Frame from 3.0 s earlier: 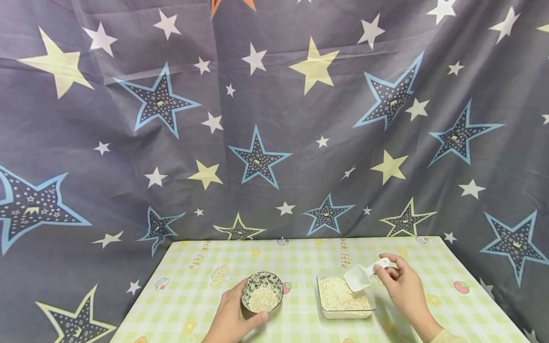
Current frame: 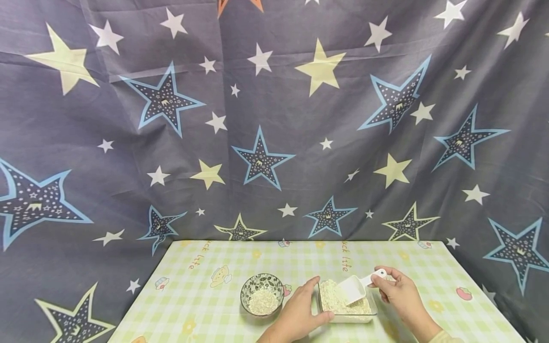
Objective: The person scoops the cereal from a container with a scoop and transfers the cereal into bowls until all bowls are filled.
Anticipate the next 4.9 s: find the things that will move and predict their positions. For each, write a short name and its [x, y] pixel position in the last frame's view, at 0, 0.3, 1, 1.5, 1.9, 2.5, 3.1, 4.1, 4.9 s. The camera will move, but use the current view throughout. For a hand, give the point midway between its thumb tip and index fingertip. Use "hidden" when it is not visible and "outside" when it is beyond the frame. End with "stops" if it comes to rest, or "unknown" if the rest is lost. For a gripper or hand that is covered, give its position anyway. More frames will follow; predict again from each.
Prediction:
white plastic scoop: [359, 286] [358, 289] [361, 286] [361, 283] [359, 277] [325, 267] [284, 273] [282, 270] [278, 273]
right hand: [364, 271] [364, 274] [369, 278] [371, 277] [367, 270] [334, 260] [294, 261] [289, 254] [279, 267]

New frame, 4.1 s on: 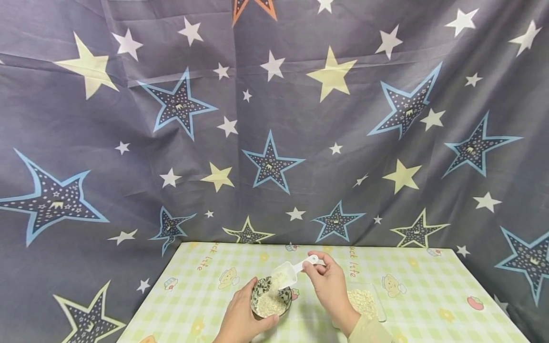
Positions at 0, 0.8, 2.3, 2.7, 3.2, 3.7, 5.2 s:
white plastic scoop: [291, 272] [287, 276] [369, 264] [377, 275] [372, 279] [370, 281] [376, 296]
left hand: [261, 294] [261, 294] [290, 288] [319, 289] unknown
right hand: [298, 257] [289, 270] [379, 255] [380, 263] [372, 267] [368, 271] [385, 286]

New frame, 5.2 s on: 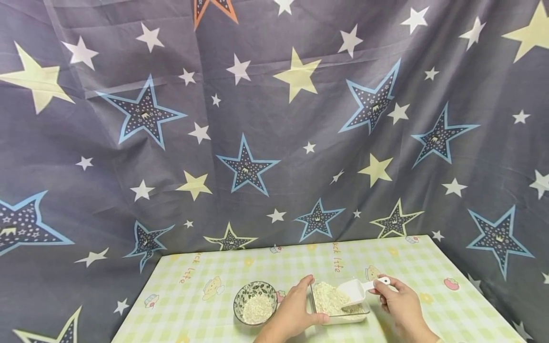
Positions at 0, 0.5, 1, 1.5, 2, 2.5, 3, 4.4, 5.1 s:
white plastic scoop: [359, 290] [358, 280] [351, 272] [305, 267] [274, 274] [265, 281] [272, 277] [352, 265] [359, 271]
left hand: [313, 293] [312, 293] [267, 289] [245, 299] [246, 299] [245, 298] [246, 298] [252, 295] [295, 294]
right hand: [367, 278] [369, 276] [360, 264] [317, 258] [284, 259] [272, 263] [271, 264] [358, 252] [363, 257]

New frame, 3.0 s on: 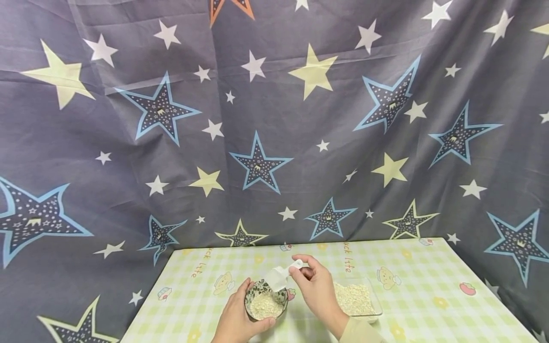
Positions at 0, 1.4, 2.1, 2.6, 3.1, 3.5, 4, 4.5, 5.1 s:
white plastic scoop: [283, 274] [365, 266] [372, 272] [372, 275] [366, 283] [365, 286] [366, 289] stops
left hand: [257, 295] [263, 292] [306, 292] [320, 293] stops
right hand: [282, 262] [371, 253] [376, 258] [374, 261] [366, 266] [367, 268] [373, 274] [370, 277] [370, 282]

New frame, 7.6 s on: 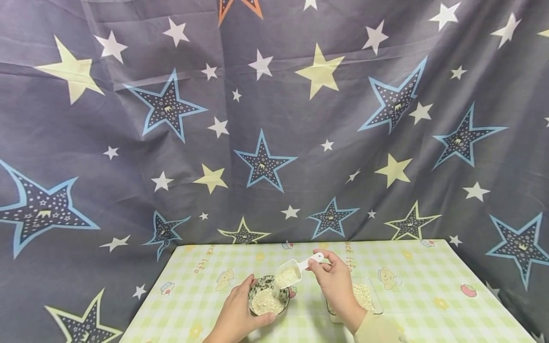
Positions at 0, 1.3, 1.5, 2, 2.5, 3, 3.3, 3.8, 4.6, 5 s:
white plastic scoop: [294, 270] [290, 272] [301, 268] [368, 261] [380, 268] [373, 276] [372, 280] [370, 285] [369, 289] [368, 291]
left hand: [258, 292] [258, 292] [258, 292] [258, 292] [298, 289] [323, 289] stops
right hand: [303, 255] [294, 258] [309, 253] [377, 248] [389, 254] [376, 260] [373, 264] [370, 266] [374, 272] [375, 278]

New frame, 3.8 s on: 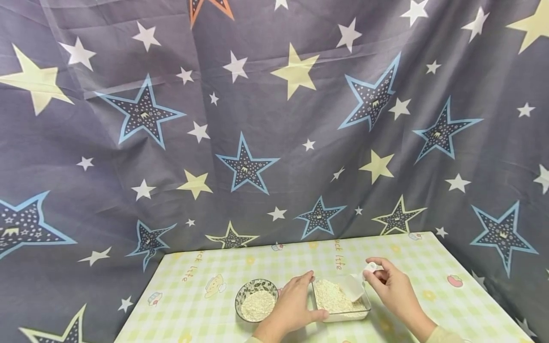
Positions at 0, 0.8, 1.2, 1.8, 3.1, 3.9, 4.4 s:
white plastic scoop: [357, 283] [357, 287] [356, 289] [352, 288] [361, 278] [349, 268] [311, 265]
left hand: [313, 290] [313, 290] [313, 290] [317, 297] [317, 294] [261, 287] [250, 296]
right hand: [356, 264] [361, 270] [362, 276] [360, 276] [372, 276] [359, 264] [322, 258]

